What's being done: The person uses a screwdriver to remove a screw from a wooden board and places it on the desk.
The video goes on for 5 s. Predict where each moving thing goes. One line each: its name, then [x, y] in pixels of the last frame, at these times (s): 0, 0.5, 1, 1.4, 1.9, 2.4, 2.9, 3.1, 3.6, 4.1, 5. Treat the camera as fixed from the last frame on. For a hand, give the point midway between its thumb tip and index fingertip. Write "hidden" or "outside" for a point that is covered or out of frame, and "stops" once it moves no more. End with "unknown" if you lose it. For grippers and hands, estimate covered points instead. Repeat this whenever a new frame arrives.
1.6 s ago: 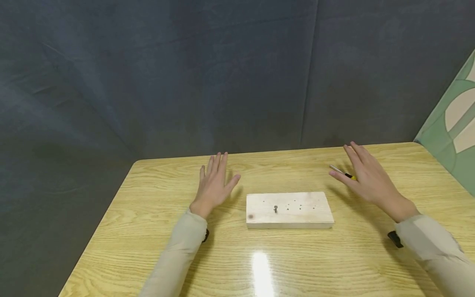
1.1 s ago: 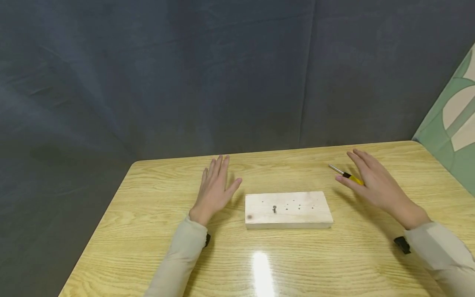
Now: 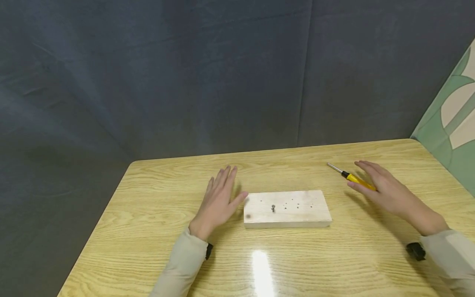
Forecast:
left hand: [246, 179] [252, 187] [254, 193] [257, 201] [258, 206] stops
right hand: [358, 172] [360, 178] [360, 183] [362, 186] [364, 187] [364, 187] [366, 185] [366, 185] [365, 183] [367, 178] [366, 173]

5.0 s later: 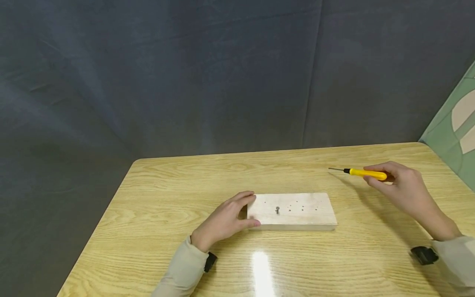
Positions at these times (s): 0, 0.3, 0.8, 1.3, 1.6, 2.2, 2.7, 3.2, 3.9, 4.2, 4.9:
yellow-handled screwdriver: [358, 172] [355, 169] [346, 166] [339, 164] [333, 164] [322, 164] [315, 170] [306, 179] [292, 188] [289, 190] [287, 193]
right hand: [373, 176] [368, 172] [360, 168] [352, 166] [347, 166] [333, 167] [325, 172] [314, 178] [297, 187] [292, 189] [291, 193]

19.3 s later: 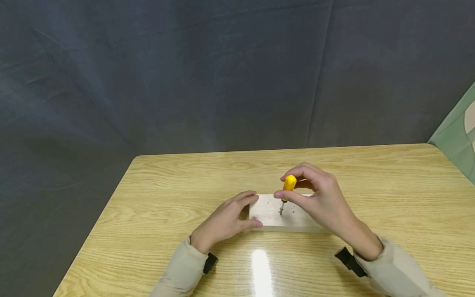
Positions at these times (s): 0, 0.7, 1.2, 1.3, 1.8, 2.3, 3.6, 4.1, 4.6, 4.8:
right hand: [285, 192] [286, 185] [287, 184] [288, 183] [289, 182] [287, 183] [287, 177] [289, 183] stops

